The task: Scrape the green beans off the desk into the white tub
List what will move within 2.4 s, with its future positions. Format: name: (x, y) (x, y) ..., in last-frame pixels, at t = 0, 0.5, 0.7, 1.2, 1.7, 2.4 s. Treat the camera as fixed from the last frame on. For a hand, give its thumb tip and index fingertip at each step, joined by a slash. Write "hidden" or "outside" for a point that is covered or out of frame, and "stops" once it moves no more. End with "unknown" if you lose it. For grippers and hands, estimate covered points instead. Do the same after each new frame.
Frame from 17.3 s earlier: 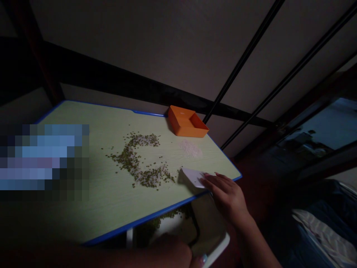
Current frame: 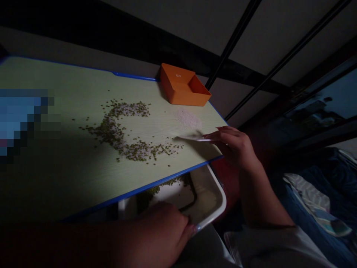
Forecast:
white plastic scraper: (195, 138) (200, 133) (202, 130) (208, 142) (203, 145) (207, 148)
right hand: (212, 141)/(204, 143) (213, 128)/(205, 124) (210, 122)/(204, 117) (211, 131)/(207, 130) (207, 133)/(201, 131) (209, 135)/(203, 133)

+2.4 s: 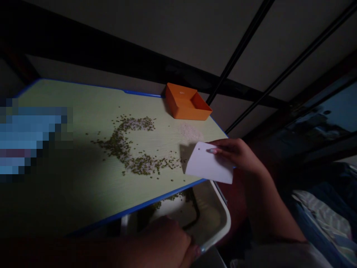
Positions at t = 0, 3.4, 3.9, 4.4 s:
white plastic scraper: (210, 162) (196, 142) (201, 144) (211, 165)
left hand: (199, 248)/(184, 259) outside/(197, 255) outside/(196, 266) outside/(196, 263)
right hand: (212, 150)/(206, 147) (203, 132)/(207, 136) (205, 131)/(209, 135) (213, 149)/(217, 154)

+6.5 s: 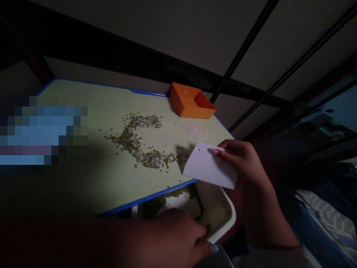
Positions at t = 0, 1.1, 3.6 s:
white plastic scraper: (210, 165) (192, 159) (191, 157)
right hand: (212, 151)/(216, 155) (195, 146)/(200, 150) (197, 144)/(201, 146)

